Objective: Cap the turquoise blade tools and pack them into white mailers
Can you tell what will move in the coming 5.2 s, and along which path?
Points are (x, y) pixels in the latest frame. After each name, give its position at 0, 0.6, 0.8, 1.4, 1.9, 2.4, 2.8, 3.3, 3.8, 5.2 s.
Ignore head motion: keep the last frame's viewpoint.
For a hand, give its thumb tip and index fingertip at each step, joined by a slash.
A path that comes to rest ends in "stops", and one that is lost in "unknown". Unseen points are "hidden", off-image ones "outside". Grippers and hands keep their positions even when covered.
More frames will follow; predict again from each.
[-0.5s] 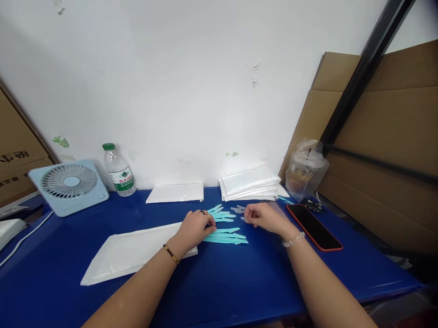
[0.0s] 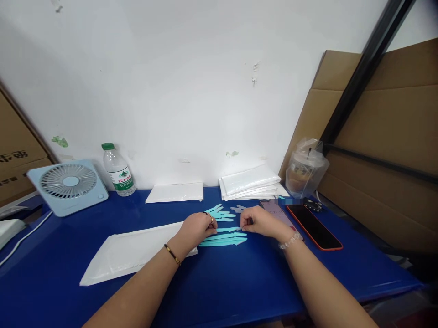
left hand: (215, 231)/(215, 233) (213, 225)/(210, 232) (213, 225)/(210, 231) (213, 222)/(212, 229) (219, 235)/(217, 237) (214, 226)/(212, 234) (217, 219)/(215, 223) (222, 221)/(216, 228) (221, 215)/(222, 231) (218, 229)/(217, 230)
right hand: (243, 228)/(243, 231) (242, 222)/(241, 224) (239, 224)/(237, 226) (234, 223)/(233, 224) (245, 211)/(242, 211) (249, 226)/(248, 225) (246, 219)/(244, 217) (242, 212)/(242, 212) (244, 197)/(244, 195) (247, 206)/(243, 202)

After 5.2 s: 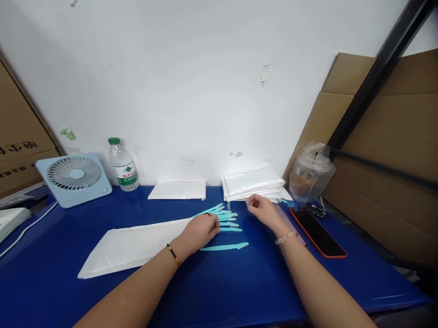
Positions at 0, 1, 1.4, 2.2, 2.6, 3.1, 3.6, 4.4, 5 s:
white bubble mailer: (134, 245) (134, 245) (134, 245) (134, 245) (134, 245) (134, 245) (134, 245) (134, 245) (139, 256)
bunch of turquoise blade tools: (224, 216) (224, 216) (224, 216) (224, 216) (224, 216) (224, 216) (218, 218) (225, 227) (226, 215)
turquoise blade tool: (224, 247) (224, 247) (224, 247) (228, 216) (225, 211) (228, 213) hidden hidden hidden
turquoise blade tool: (226, 230) (228, 213) hidden hidden hidden hidden hidden hidden hidden
left hand: (219, 229)/(218, 230) (219, 219)/(217, 221) (216, 223)/(217, 219) (223, 221)/(219, 223) (221, 216)/(218, 218) (223, 218)/(218, 220) (216, 229)/(211, 207) (218, 230)/(219, 226) (165, 278)/(187, 223)
right hand: (249, 207)/(246, 203) (241, 206)/(245, 211) (237, 206)/(231, 204) (246, 201)/(246, 196) (248, 193)/(245, 194) (243, 197)/(244, 204) (231, 218)/(235, 222) (235, 232)/(228, 226) (239, 223)/(239, 222)

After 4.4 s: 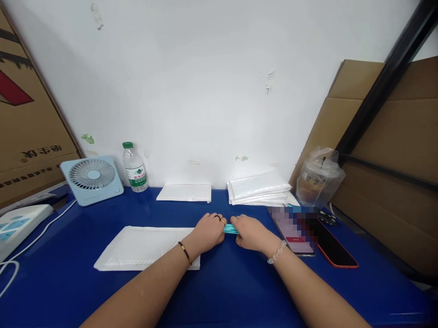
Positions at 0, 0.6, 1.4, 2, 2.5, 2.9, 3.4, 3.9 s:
white bubble mailer: (149, 248) (149, 253) (185, 204) (185, 200) (185, 192) (182, 195) (178, 196) (172, 198)
bunch of turquoise blade tools: (230, 229) (232, 217) (234, 209) (226, 219) (225, 213) (222, 204) (217, 208) (211, 204)
left hand: (224, 232)/(224, 229) (172, 276)/(193, 225) (168, 187)/(177, 185) (170, 183)/(182, 183) (195, 187)/(198, 187) (187, 189)/(195, 187) (183, 190)/(192, 187) (181, 192)/(191, 186)
right hand: (240, 235)/(233, 229) (245, 226)/(245, 225) (236, 220)/(236, 220) (237, 223)/(235, 222) (237, 220)/(236, 217) (242, 205)/(237, 202) (237, 210)/(232, 206) (233, 206)/(228, 203)

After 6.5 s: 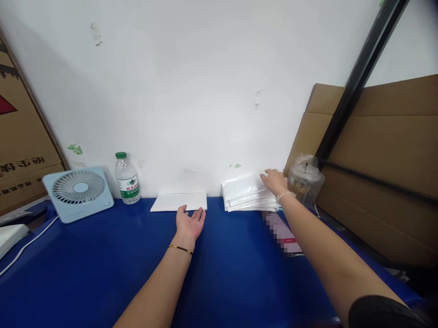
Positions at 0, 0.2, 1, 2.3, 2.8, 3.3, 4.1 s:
white bubble mailer: (179, 201) (180, 201) (177, 200) (193, 191) (194, 192) (180, 198) (192, 210)
bunch of turquoise blade tools: hidden hidden hidden (233, 223) (243, 208) (243, 209) (235, 240)
left hand: (188, 205)/(187, 212) (188, 205)/(187, 211) (173, 197)/(184, 202) (183, 187)/(185, 181) (187, 186)/(188, 180) (167, 187)/(175, 183) (174, 196)/(183, 195)
right hand: (262, 174)/(265, 173) (270, 175)/(270, 173) (204, 212)/(200, 205) (229, 210)/(231, 222) (242, 203)/(245, 213) (240, 206)/(243, 215) (228, 214)/(226, 217)

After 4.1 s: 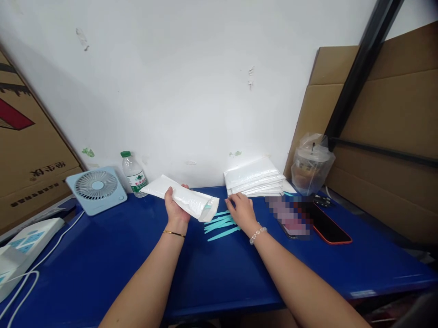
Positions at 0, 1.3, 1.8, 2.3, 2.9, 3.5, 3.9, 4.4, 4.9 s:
white bubble mailer: (183, 198) hidden (173, 203) stops
turquoise blade tool: (209, 205) (230, 194) (227, 193) (223, 204) (220, 204) (220, 204) hidden hidden hidden
right hand: (227, 201)/(226, 204) (246, 192)/(247, 196) (242, 193)/(243, 196) (235, 199)/(236, 201) (232, 212)/(234, 211) (238, 215)/(239, 214) (242, 217)/(244, 217) (242, 224)/(244, 222) (242, 218)/(245, 218)

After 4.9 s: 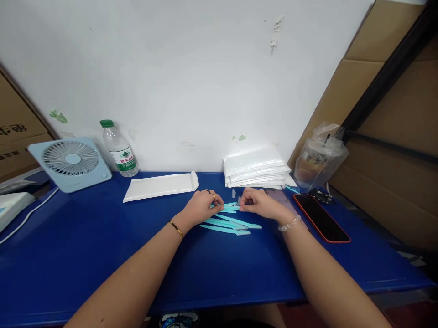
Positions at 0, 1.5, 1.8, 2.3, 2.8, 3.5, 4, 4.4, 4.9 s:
turquoise blade tool: (224, 230) (224, 230) (224, 230) (224, 230) (229, 238) (220, 188) (224, 189) (224, 189) (224, 195)
left hand: (223, 207)/(222, 208) (223, 220)/(218, 219) (219, 210)/(216, 211) (224, 220)/(221, 220) (225, 243)/(223, 233) (214, 191)/(215, 196) (215, 190)/(216, 194) (216, 190)/(216, 195) (218, 195)/(219, 198)
right hand: (241, 209)/(243, 210) (238, 225)/(241, 223) (244, 213)/(245, 214) (242, 219)/(242, 220) (243, 251)/(243, 241) (253, 184)/(250, 181) (245, 186)/(242, 186) (244, 186)/(242, 187) (234, 194)/(232, 195)

